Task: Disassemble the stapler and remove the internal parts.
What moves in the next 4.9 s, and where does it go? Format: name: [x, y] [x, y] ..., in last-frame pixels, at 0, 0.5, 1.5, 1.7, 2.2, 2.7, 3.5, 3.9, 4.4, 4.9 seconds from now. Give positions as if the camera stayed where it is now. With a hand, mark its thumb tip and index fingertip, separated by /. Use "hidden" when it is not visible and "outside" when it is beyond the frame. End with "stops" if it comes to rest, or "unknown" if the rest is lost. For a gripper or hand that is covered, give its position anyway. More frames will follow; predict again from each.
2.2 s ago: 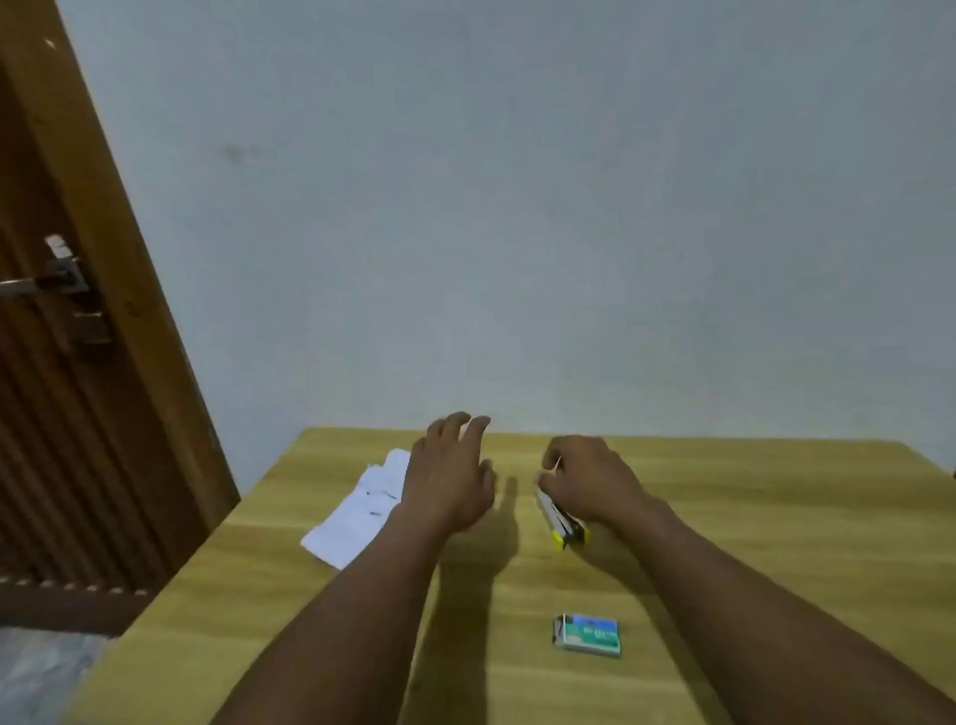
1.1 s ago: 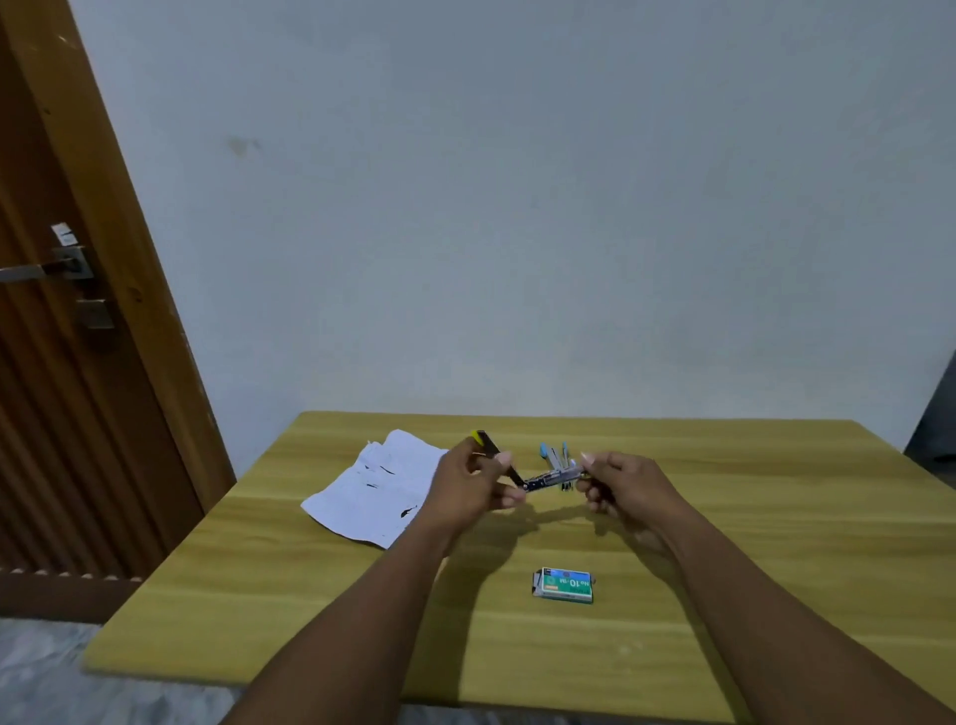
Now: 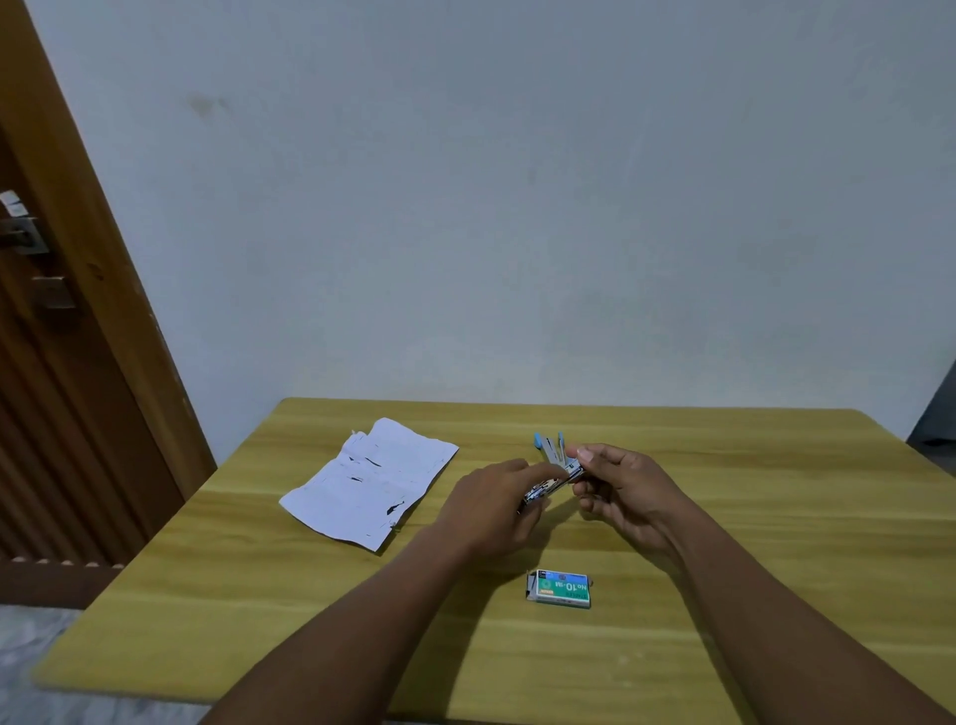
yellow-tipped metal stapler: [544, 487] [547, 491] [553, 495] [552, 492] [543, 488] [542, 485] [534, 484] [526, 489] [556, 447] [492, 475]
left hand: [546, 495]/[567, 464] [552, 497]/[574, 453] [548, 509]/[548, 484] [545, 494]/[538, 481] [538, 492]/[531, 480] [542, 487]/[537, 474] [537, 486]/[535, 460] [529, 491]/[527, 476] [523, 439]/[523, 449] [498, 470]/[496, 465]
right hand: [575, 457]/[562, 455] [578, 458]/[565, 455] [575, 471]/[563, 468] [571, 469]/[562, 470] [567, 463]/[555, 461] [567, 455]/[555, 458] [556, 478]/[551, 467] [551, 482]/[550, 462] [558, 441]/[546, 448] [561, 482]/[557, 487]

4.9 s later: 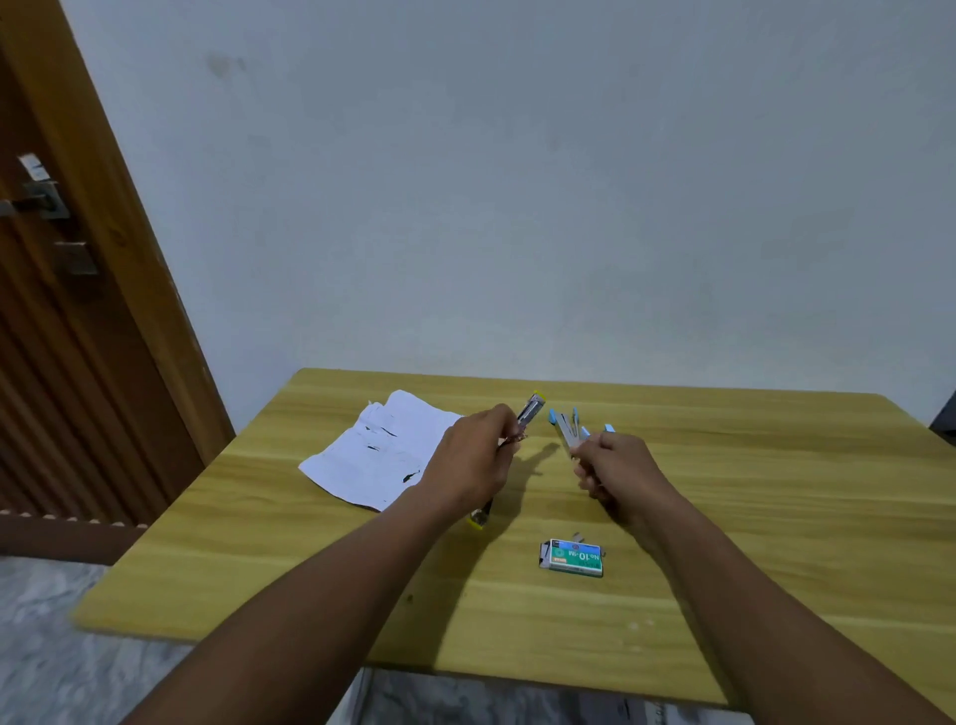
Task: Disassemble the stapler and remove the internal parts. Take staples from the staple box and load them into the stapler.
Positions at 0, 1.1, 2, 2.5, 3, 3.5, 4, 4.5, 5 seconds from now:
yellow-tipped metal stapler: [508, 445] [505, 494] [516, 501] [516, 501] [498, 504] [507, 504] [486, 507] [484, 505] [502, 510]
green and blue staple box: [572, 558] [558, 550] [559, 549] [561, 549] [541, 548] stops
left hand: [513, 441]/[512, 436] [499, 495]/[494, 489] [536, 568]/[535, 530] [537, 555]/[528, 522] [500, 513]/[497, 488] [500, 509]/[495, 496] [490, 517]/[483, 504] stops
right hand: [576, 454]/[572, 460] [566, 559]/[561, 531] [565, 557]/[565, 537] [565, 546]/[564, 523] [521, 546]/[523, 549] [528, 494]/[535, 496] [491, 509]/[490, 505] [489, 519]/[481, 512] [542, 495]/[528, 506]

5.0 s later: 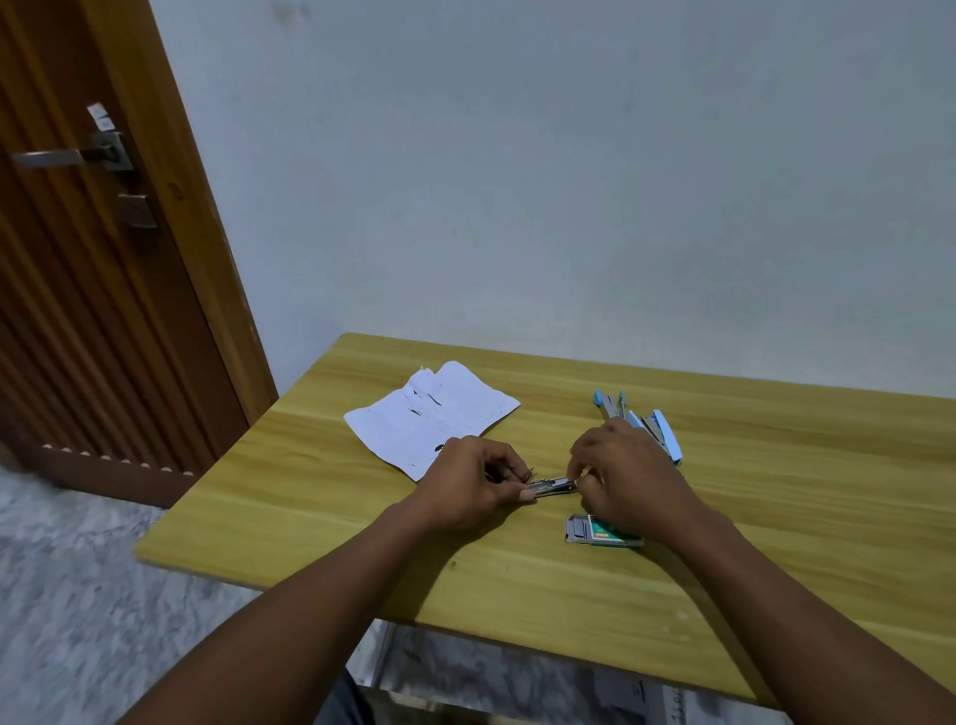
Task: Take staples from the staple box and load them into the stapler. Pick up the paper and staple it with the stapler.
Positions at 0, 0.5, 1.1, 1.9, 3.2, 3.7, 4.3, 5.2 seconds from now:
yellow-tipped metal stapler: [545, 487] [541, 484] [548, 485] [533, 424] [612, 453] [606, 453] [600, 448] [600, 441]
torn white paper: [429, 417] [429, 417] [429, 417] [429, 417] [450, 432] [508, 384] [528, 408] [558, 374]
left hand: [533, 493]/[527, 482] [539, 488]/[536, 474] [538, 493]/[541, 479] [497, 405]/[506, 400] [489, 464]/[453, 447] [467, 361]/[458, 404] [480, 367]/[473, 350] [538, 437]/[519, 378]
right hand: [589, 476]/[573, 486] [540, 470]/[538, 474] [558, 488]/[566, 484] [590, 430]/[594, 432] [591, 388]/[585, 410] [568, 387]/[568, 400] [559, 394]/[573, 404] [572, 395]/[586, 400]

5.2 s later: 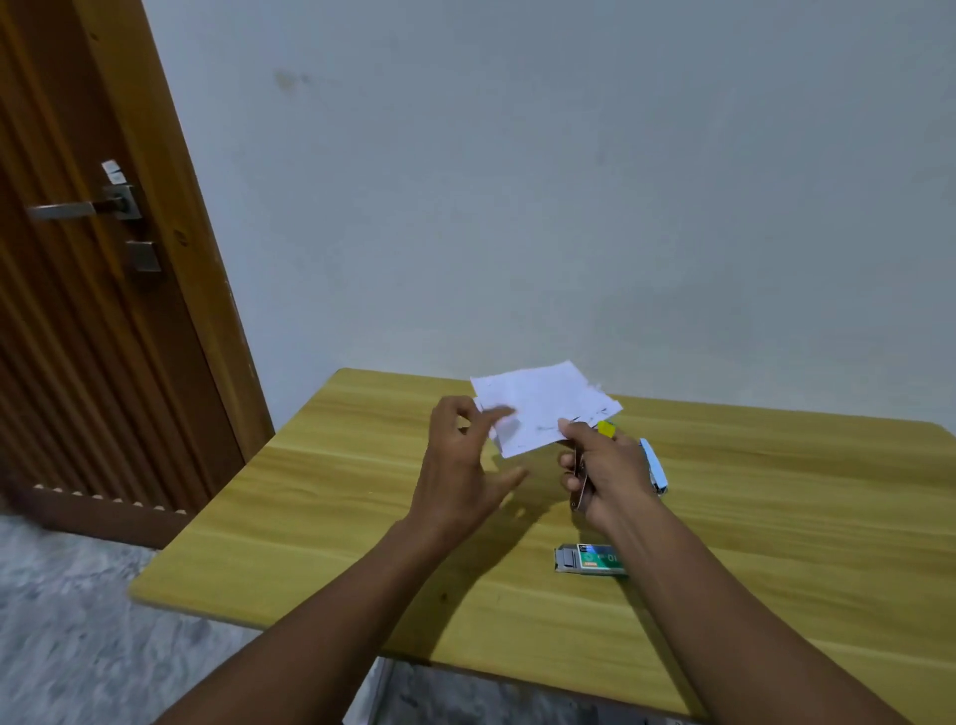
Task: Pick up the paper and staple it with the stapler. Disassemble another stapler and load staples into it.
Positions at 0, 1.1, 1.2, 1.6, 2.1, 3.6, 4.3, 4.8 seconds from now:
yellow-tipped metal stapler: [587, 471] [545, 475] [549, 477] [566, 475] [524, 431] stops
blue-tipped metal stapler: [596, 430] [596, 430] [596, 430] [596, 430] [605, 438] [524, 423] [552, 453] [561, 451]
torn white paper: [542, 407] [534, 390] [535, 393] [454, 428] [449, 427] stops
left hand: [526, 468]/[507, 412] [512, 428]/[512, 430] [514, 431]/[514, 432] [455, 436]/[430, 433] [438, 440]/[397, 444] [499, 413]/[520, 421] [574, 449]/[573, 439] [574, 454]/[595, 415]
right hand: [557, 427]/[572, 431] [527, 422]/[519, 444] [528, 424]/[527, 448] [541, 452]/[567, 462] [534, 417]/[562, 415] [551, 444]/[574, 437] [586, 402]/[585, 407] [590, 410]/[589, 413]

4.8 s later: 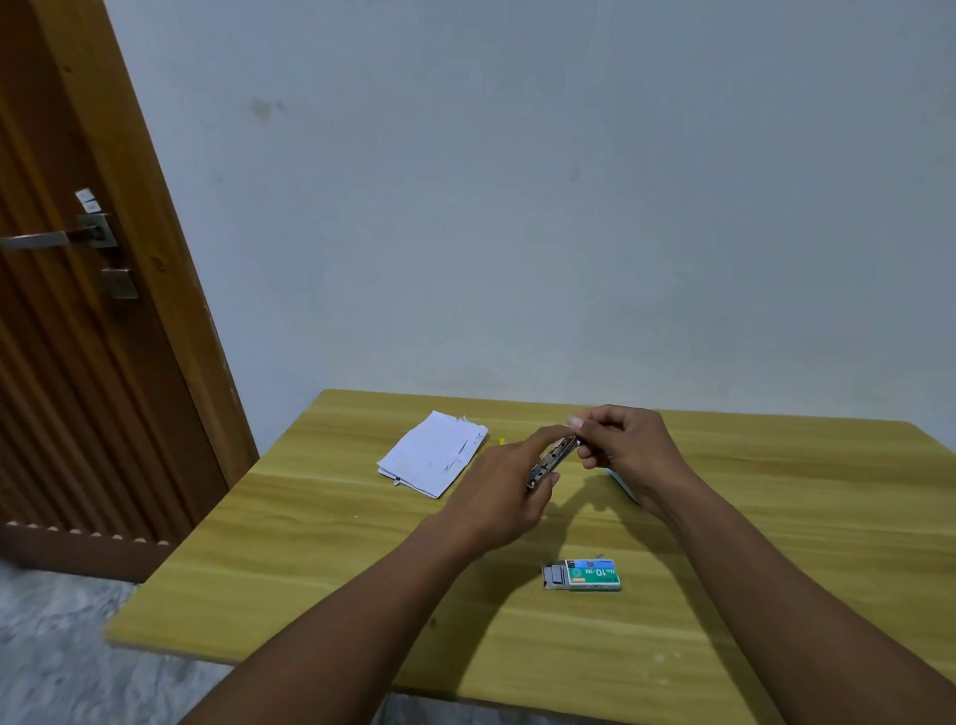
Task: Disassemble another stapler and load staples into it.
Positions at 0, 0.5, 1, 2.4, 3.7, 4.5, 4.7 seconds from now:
blue-tipped metal stapler: [544, 468] [542, 473] [544, 474] [534, 473] [514, 480] [514, 509] [515, 508]
left hand: [557, 470]/[577, 429] [551, 478]/[561, 455] [557, 481]/[548, 466] [542, 482]/[525, 479] [506, 496]/[489, 493] [509, 518]/[490, 517] [508, 519]/[489, 518]
right hand: [573, 424]/[572, 427] [564, 435]/[564, 436] [566, 438]/[566, 438] [560, 456]/[560, 435] [541, 468]/[537, 486] [557, 574]/[558, 574] [559, 574]/[557, 575]

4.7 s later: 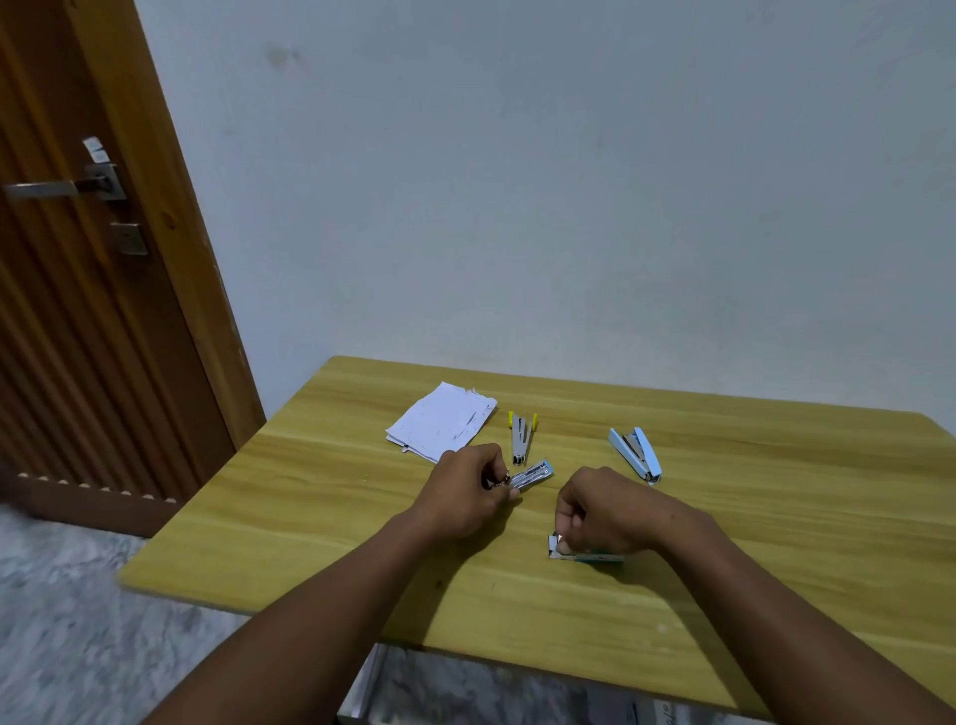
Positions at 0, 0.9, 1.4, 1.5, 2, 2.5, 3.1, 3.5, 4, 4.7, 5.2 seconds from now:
blue-tipped metal stapler: [526, 477] [519, 492] [516, 491] [518, 491] [527, 492] [505, 487] [506, 489] [505, 491] [515, 487] [541, 447] [538, 441]
left hand: [516, 489]/[497, 487] [521, 504]/[501, 498] [517, 504]/[499, 498] [518, 505]/[500, 498] [517, 504]/[500, 497] [516, 499]/[500, 496] [522, 502]/[505, 489] [506, 510]/[500, 494] [507, 509]/[501, 493] [515, 465]/[514, 447] [490, 431]/[478, 431]
right hand: [565, 544]/[564, 545] [527, 492]/[522, 483] [525, 495]/[524, 487] [524, 496]/[524, 488] [544, 500]/[511, 497] [506, 484]/[513, 485] [519, 476]/[517, 479] [520, 470]/[520, 478] [541, 459]/[541, 450] [562, 439]/[559, 425] [554, 417]/[553, 424]

